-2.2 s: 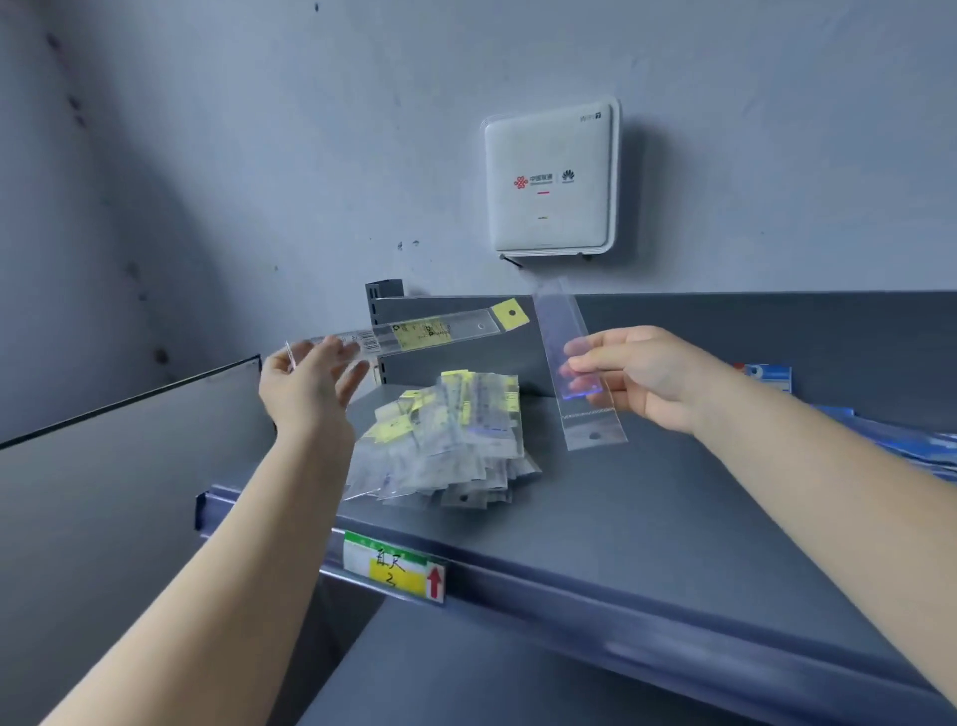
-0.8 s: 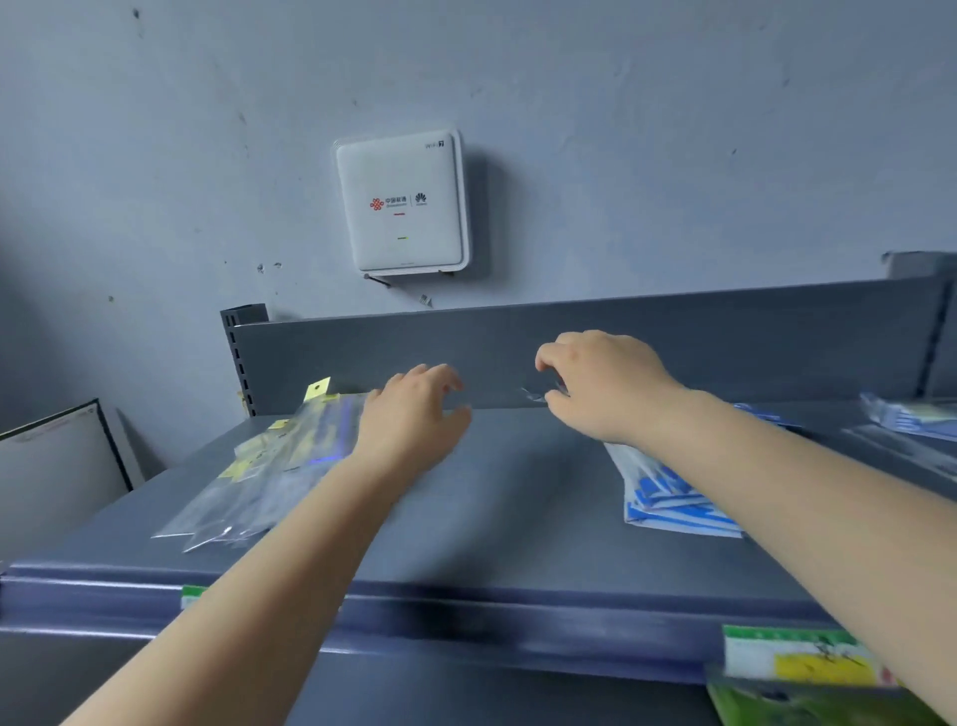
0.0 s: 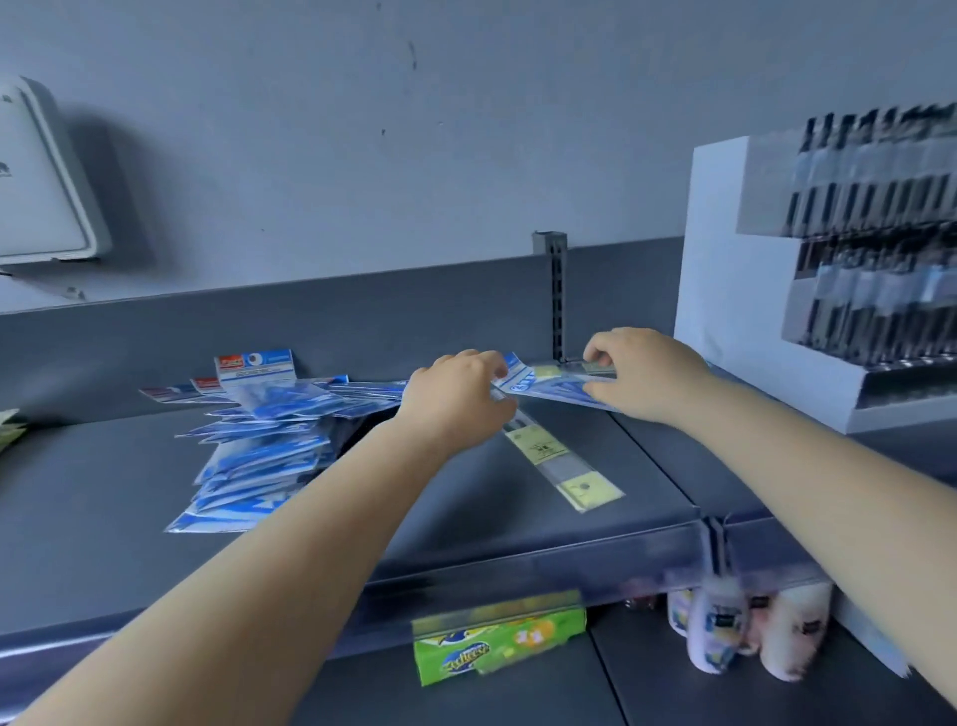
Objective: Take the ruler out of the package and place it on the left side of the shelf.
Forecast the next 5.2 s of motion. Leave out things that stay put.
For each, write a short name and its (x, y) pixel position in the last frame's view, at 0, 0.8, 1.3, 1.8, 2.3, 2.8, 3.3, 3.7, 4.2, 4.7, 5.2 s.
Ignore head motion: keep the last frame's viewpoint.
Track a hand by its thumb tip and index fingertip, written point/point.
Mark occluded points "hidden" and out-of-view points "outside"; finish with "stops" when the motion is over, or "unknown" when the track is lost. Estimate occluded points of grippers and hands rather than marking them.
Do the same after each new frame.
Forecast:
packaged ruler with yellow labels: (550, 454) (533, 464) (519, 457) (417, 363) (146, 338) outside outside stops
blue set square packet: (561, 385) (596, 394) (589, 387) (511, 317) (328, 361) (302, 387) stops
left hand: (511, 391)/(506, 363) (536, 412)/(483, 390) (504, 378)/(465, 348) (348, 307)/(305, 297) (3, 313)/outside outside outside outside (403, 353)/(394, 322) (556, 377)/(545, 355) (554, 366)/(548, 372)
right hand: (588, 376)/(582, 354) (575, 413)/(624, 391) (580, 375)/(587, 364) (529, 334)/(519, 322) (320, 333)/(346, 298) outside outside (100, 382)/(97, 364) (449, 346)/(447, 327) (599, 370)/(606, 356) (606, 365)/(617, 368)

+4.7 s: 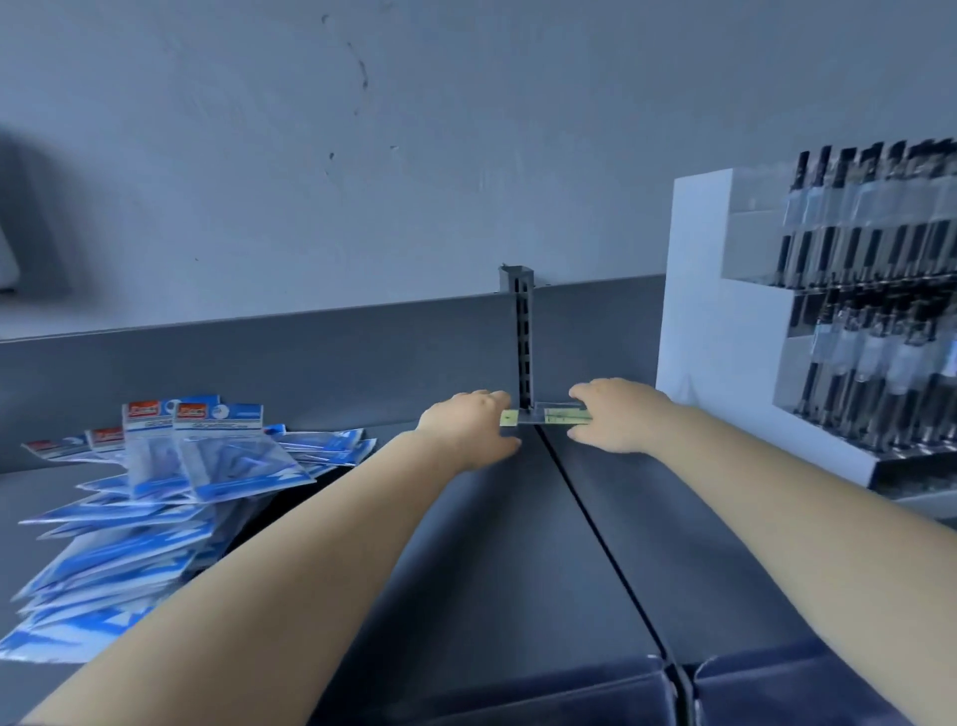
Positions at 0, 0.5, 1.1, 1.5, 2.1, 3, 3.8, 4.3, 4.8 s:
packaged ruler with yellow labels and barcode: (565, 415) (564, 419) (516, 369) (214, 361) outside outside outside outside outside
clear ruler in transparent sleeve: hidden hidden hidden (364, 356) (157, 467) (52, 504) (52, 504) (37, 506) (47, 434)
left hand: (516, 435)/(507, 405) (518, 418)/(513, 423) (423, 363)/(422, 372) (160, 433)/(123, 452) outside outside outside outside outside
right hand: (567, 426)/(578, 408) (576, 419)/(590, 421) (512, 352)/(508, 353) (154, 344)/(175, 338) outside outside outside outside outside

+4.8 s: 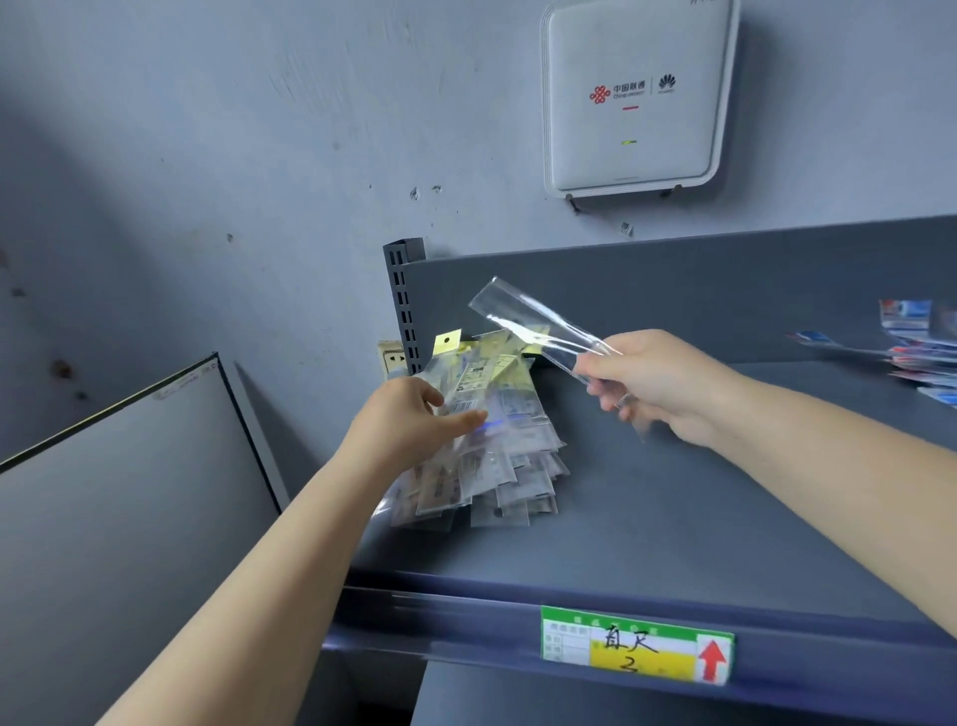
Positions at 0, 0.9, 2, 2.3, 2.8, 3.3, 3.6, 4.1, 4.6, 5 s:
packaged ruler with yellow labels: (513, 380) (513, 380) (513, 380) (513, 380) (513, 380) (513, 380) (471, 357) (462, 315) (592, 336) (661, 428)
packaged ruler with yellow labels and barcode: (467, 397) (497, 318) (657, 426) (657, 426) (662, 440) (662, 440) (662, 440) (662, 440) (662, 440) hidden
clear ruler in transparent sleeve: (556, 341) (670, 345) (744, 431) (762, 429) (773, 427) (787, 424) stops
clear patterned ruler in sleeve: hidden hidden hidden hidden hidden hidden (538, 404) (597, 282) (796, 247) (809, 289)
left hand: (484, 407)/(443, 400) (483, 330)/(490, 356) (731, 464)/(699, 401) (716, 470)/(692, 421) (566, 360)/(569, 326) (463, 402)/(435, 399) (435, 384)/(430, 391) (448, 367)/(441, 340) (620, 408)/(621, 369) (674, 453)/(635, 409)
right hand: (576, 367)/(584, 380) (734, 314)/(696, 315) (812, 464)/(766, 425) (822, 459)/(775, 420) (622, 408)/(606, 358) (496, 415)/(555, 414) (533, 400)/(544, 412) (645, 286)/(643, 295) (869, 222)/(877, 220) (953, 260)/outside

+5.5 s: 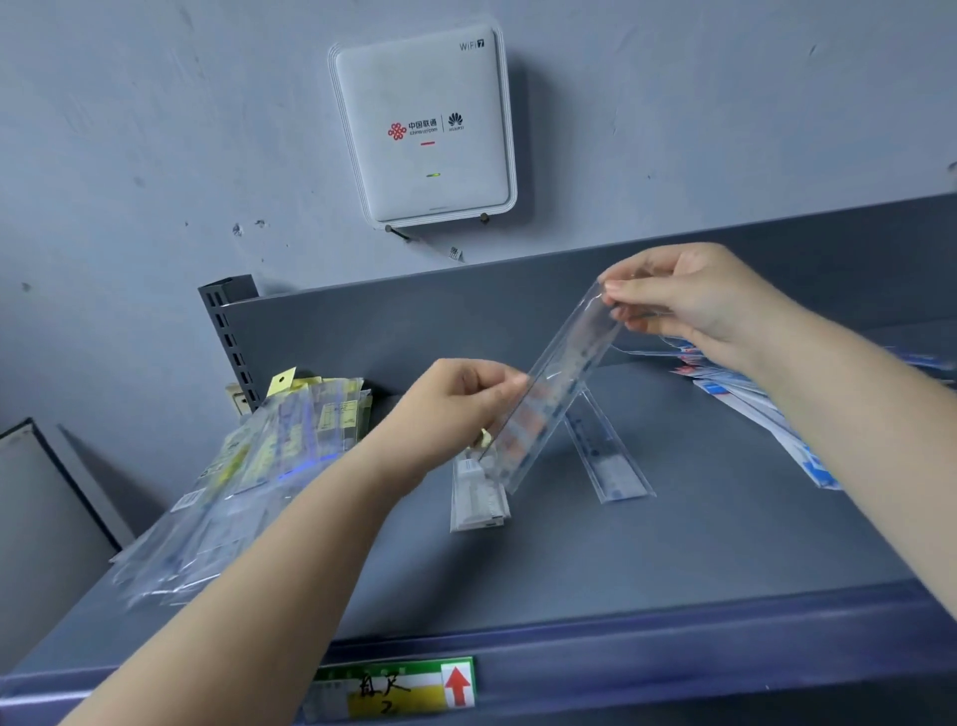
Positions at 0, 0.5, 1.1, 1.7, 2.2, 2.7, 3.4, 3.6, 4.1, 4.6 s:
packaged ruler with yellow hang tab: (238, 449) (238, 449) (238, 449) (238, 449) (181, 428) (164, 345) (470, 379) (474, 400) (468, 446) (468, 446)
purple ruler in clear sleeve: (302, 442) (302, 442) (302, 442) (302, 442) (327, 409) (332, 316) (596, 361) (601, 375) (587, 439) (587, 439)
clear patterned ruler in sleeve: (556, 382) (563, 387) (580, 425) (580, 425) (580, 425) (580, 425) (580, 425) (580, 425) hidden hidden
left hand: (524, 377)/(544, 401) (572, 408)/(565, 413) (373, 385)/(366, 369) (251, 472)/(219, 467) (201, 456)/(183, 434) (183, 371)/(211, 354) (489, 397)/(481, 394) (487, 412)/(465, 419) (422, 384)/(396, 356) (293, 446)/(230, 476)
right hand: (602, 291)/(598, 284) (560, 378)/(572, 365) (471, 408)/(483, 386) (239, 464)/(324, 410) (328, 430)/(340, 415) (380, 298)/(338, 295) (562, 295)/(565, 316) (572, 317)/(573, 337) (475, 377)/(480, 361) (299, 446)/(351, 431)

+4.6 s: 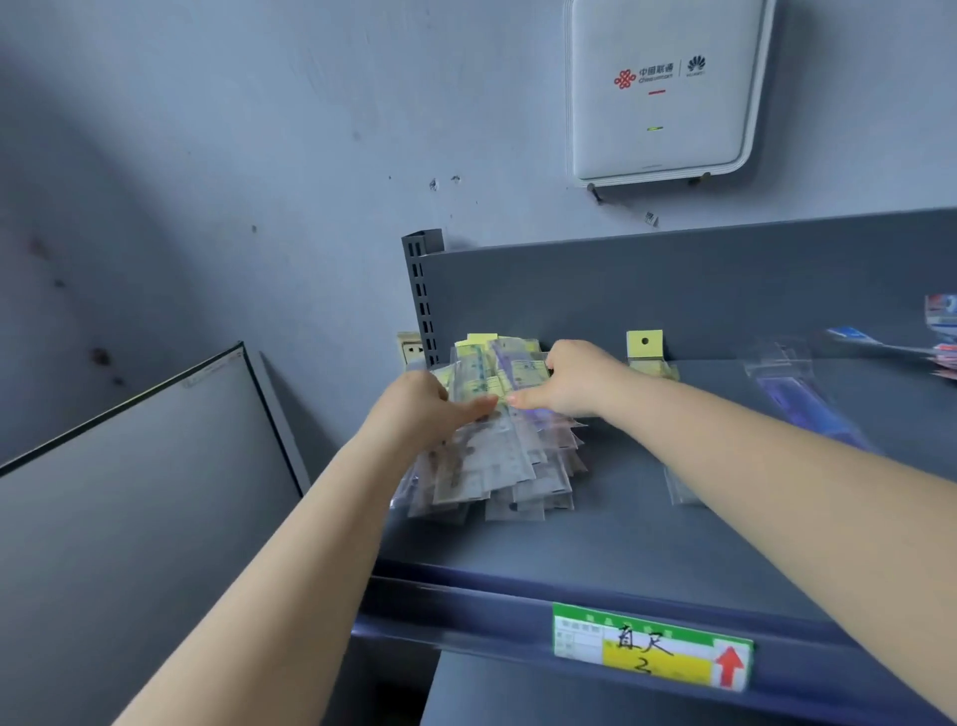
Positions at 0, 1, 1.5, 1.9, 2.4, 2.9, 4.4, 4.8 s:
bunch of clear and purple rulers: hidden (559, 277) (741, 200) (862, 320) (852, 358) (840, 456) stops
yellow-labelled ruler in sleeve: hidden hidden hidden hidden hidden hidden (672, 371) (683, 425)
pair of yellow-labelled rulers: hidden hidden hidden hidden hidden hidden (458, 398) (572, 355)
left hand: (494, 395)/(443, 413) (555, 311)/(543, 302) (672, 319)/(668, 298) (725, 293)/(742, 267) (813, 366)/(796, 343) (724, 327)/(716, 308) (479, 370)/(461, 382) (569, 339)/(556, 341)
right hand: (504, 395)/(562, 388) (559, 309)/(576, 311) (798, 199)/(762, 275) (858, 316)/(826, 314) (846, 363)/(842, 334) (768, 360)/(754, 345) (685, 405)/(689, 392) (623, 362)/(620, 367)

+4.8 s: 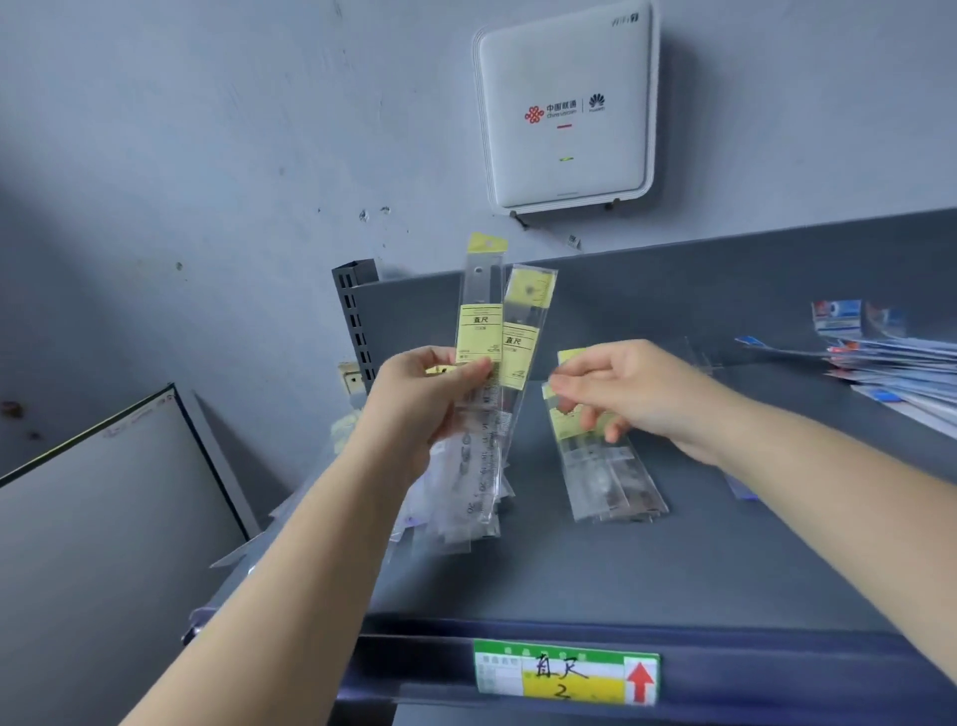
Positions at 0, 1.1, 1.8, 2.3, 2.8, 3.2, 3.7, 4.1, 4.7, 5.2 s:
pair of yellow-labelled rulers: (490, 382) (602, 447) (603, 464) (603, 464) (603, 464) (603, 464) hidden hidden hidden hidden
yellow-labelled ruler in sleeve: hidden hidden (431, 436) (457, 433) (498, 416) (542, 356) (606, 449) stops
clear ruler with blue markings: hidden hidden hidden (357, 479) (375, 455) (410, 391) (548, 361) (600, 289) (709, 308) (725, 418)
left hand: (491, 364)/(478, 367) (496, 349)/(486, 363) (352, 464)/(318, 492) (387, 444)/(351, 463) (382, 425)/(372, 432) (398, 357)/(394, 366) (543, 319)/(539, 321) (579, 295)/(557, 288) (669, 356)/(665, 341) (597, 349)/(588, 349)
right hand: (541, 385)/(542, 388) (589, 409)/(623, 406) (396, 448)/(454, 426) (447, 443)/(482, 441) (502, 421)/(509, 428) (544, 368)/(543, 363) (590, 345)/(594, 367) (667, 348)/(648, 333) (762, 279)/(763, 276) (753, 384)/(750, 380)

